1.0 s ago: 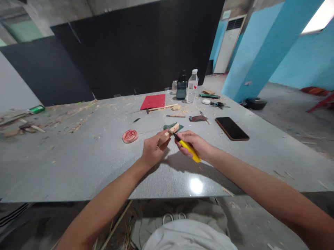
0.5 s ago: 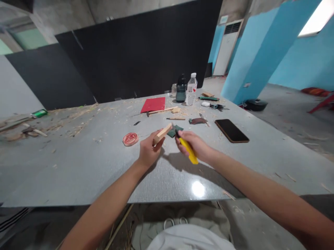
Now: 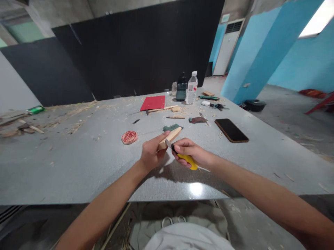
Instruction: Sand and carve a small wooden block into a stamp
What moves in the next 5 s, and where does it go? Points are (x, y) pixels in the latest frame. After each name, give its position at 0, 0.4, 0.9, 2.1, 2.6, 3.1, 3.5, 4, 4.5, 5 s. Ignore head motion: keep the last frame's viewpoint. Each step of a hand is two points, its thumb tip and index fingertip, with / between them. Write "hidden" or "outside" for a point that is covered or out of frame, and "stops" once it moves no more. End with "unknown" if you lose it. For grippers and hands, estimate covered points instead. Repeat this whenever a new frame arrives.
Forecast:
small wooden block: (170, 138) (166, 134) (170, 136) (166, 133) (167, 136) (167, 134) (168, 135) (168, 144) (168, 146) (169, 154)
yellow utility knife: (183, 157) (198, 135) (185, 159) (184, 152) (185, 152) (191, 140) (187, 146) (188, 145) (190, 147) (188, 149)
left hand: (167, 144)/(170, 133) (166, 139)/(166, 130) (168, 142)/(169, 133) (167, 138)/(165, 136) (168, 140)/(166, 135) (166, 139)/(167, 131) (167, 140)/(167, 134) (172, 142)/(169, 139) (170, 143)/(171, 140) (171, 152)/(173, 147)
right hand: (173, 148)/(177, 159) (193, 115)/(195, 125) (175, 143)/(179, 155) (172, 138)/(175, 148) (172, 138)/(175, 149) (188, 121)/(188, 130) (180, 128)/(182, 139) (175, 135)/(182, 140) (177, 136)/(183, 140) (174, 145)/(177, 147)

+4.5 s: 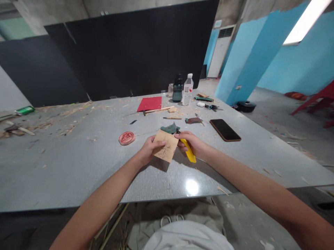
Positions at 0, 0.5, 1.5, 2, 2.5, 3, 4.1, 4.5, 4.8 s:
small wooden block: (165, 146) (167, 153) (168, 140) (163, 138) (168, 143) (182, 163) (171, 151) (165, 142) (168, 144)
yellow utility knife: (186, 146) (185, 148) (181, 147) (183, 142) (183, 143) (201, 120) (190, 125) (183, 141) (181, 145)
left hand: (168, 142)/(169, 139) (169, 151)/(170, 146) (179, 153)/(164, 127) (164, 147)/(162, 128) (169, 152)/(168, 133) (178, 165)/(184, 145) (172, 160)/(175, 139) (165, 150)/(165, 131) (167, 152)/(168, 132)
right hand: (174, 136)/(180, 140) (172, 144)/(174, 147) (171, 137)/(175, 139) (169, 147)/(185, 148) (177, 146)/(185, 148) (193, 121)/(193, 125) (184, 126)/(185, 131) (171, 140)/(183, 145) (175, 149)/(181, 151)

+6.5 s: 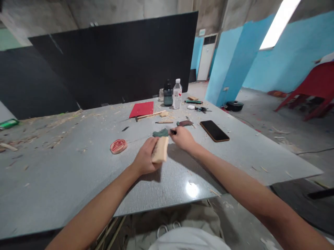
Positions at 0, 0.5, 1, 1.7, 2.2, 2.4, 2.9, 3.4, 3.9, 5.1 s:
small wooden block: (160, 150) (154, 146) (160, 152) (147, 140) (148, 142) (154, 143) (154, 146) (156, 148) (156, 146) (160, 153)
yellow utility knife: (175, 133) (171, 146) (173, 148) (174, 138) (167, 142) (166, 141) (168, 143) (168, 148) (173, 129) (179, 125)
left hand: (162, 161)/(165, 143) (157, 157)/(157, 137) (163, 161)/(162, 142) (153, 148)/(152, 137) (150, 145)/(157, 142) (158, 151)/(157, 139) (152, 155)/(154, 133) (154, 157)/(154, 135) (157, 155)/(157, 136) (160, 163)/(162, 140)
right hand: (172, 133)/(173, 136) (160, 148)/(170, 152) (167, 152)/(171, 154) (166, 141)/(170, 138) (161, 143)/(166, 146) (161, 143)/(165, 147) (165, 146)/(173, 150) (163, 152)/(172, 152) (171, 128)/(176, 135) (178, 124)/(183, 132)

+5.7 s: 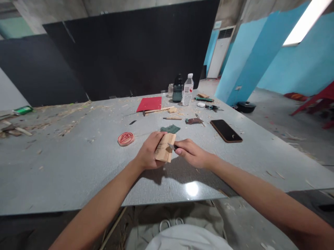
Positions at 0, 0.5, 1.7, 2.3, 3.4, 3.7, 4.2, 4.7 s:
small wooden block: (165, 147) (161, 141) (166, 143) (163, 145) (164, 149) (164, 150) (162, 147) (160, 145)
yellow utility knife: (176, 147) (175, 131) (172, 141) (172, 145) (171, 146) (172, 148) (199, 117) (172, 144)
left hand: (166, 157)/(168, 134) (165, 155)/(168, 135) (175, 153)/(170, 135) (171, 154)/(170, 139) (165, 155)/(169, 136) (164, 156)/(167, 136) (164, 154)/(166, 134) (163, 151)/(164, 133)
right hand: (176, 152)/(180, 154) (175, 129)/(179, 136) (169, 143)/(170, 150) (170, 148)/(172, 155) (169, 148)/(177, 155) (169, 149)/(178, 153) (194, 116)/(191, 124) (168, 146)/(177, 152)

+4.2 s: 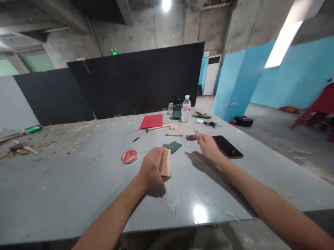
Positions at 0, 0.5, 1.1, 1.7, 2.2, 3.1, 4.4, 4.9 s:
small wooden block: (165, 164) (164, 162) (165, 164) (165, 162) (167, 166) (172, 184) (169, 172) (186, 216)
yellow utility knife: (198, 134) (175, 161) (174, 166) (182, 144) (174, 164) (199, 131) (177, 166) (203, 131)
left hand: (167, 171)/(169, 151) (167, 168)/(167, 150) (167, 172)/(171, 155) (168, 169)/(170, 151) (168, 174)/(171, 155) (170, 183)/(174, 159) (170, 179)/(169, 156) (184, 207)/(186, 177)
right hand: (194, 133)/(191, 140) (172, 163)/(181, 169) (170, 168)/(178, 172) (181, 143)/(186, 152) (172, 167)/(178, 171) (193, 130)/(191, 139) (172, 169)/(183, 178) (195, 128)/(194, 142)

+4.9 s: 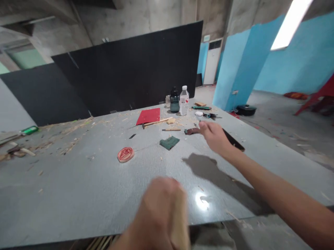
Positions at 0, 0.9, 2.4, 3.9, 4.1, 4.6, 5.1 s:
small wooden block: (179, 219) (161, 152) (162, 158) (159, 151) (162, 151) (163, 151) (171, 158)
yellow utility knife: (200, 124) (176, 143) (175, 145) (177, 146) (173, 148) (170, 153) (203, 118)
left hand: (179, 207)/(180, 177) (163, 158)/(161, 139) (167, 164)/(166, 156) (164, 153)/(161, 148) (167, 155)/(168, 150) (168, 155)/(170, 155) (170, 158)/(172, 147)
right hand: (192, 121)/(192, 136) (174, 144)/(177, 150) (171, 147)/(176, 153) (173, 142)/(180, 154) (170, 147)/(178, 158) (167, 154)/(173, 163) (196, 122)/(195, 132)

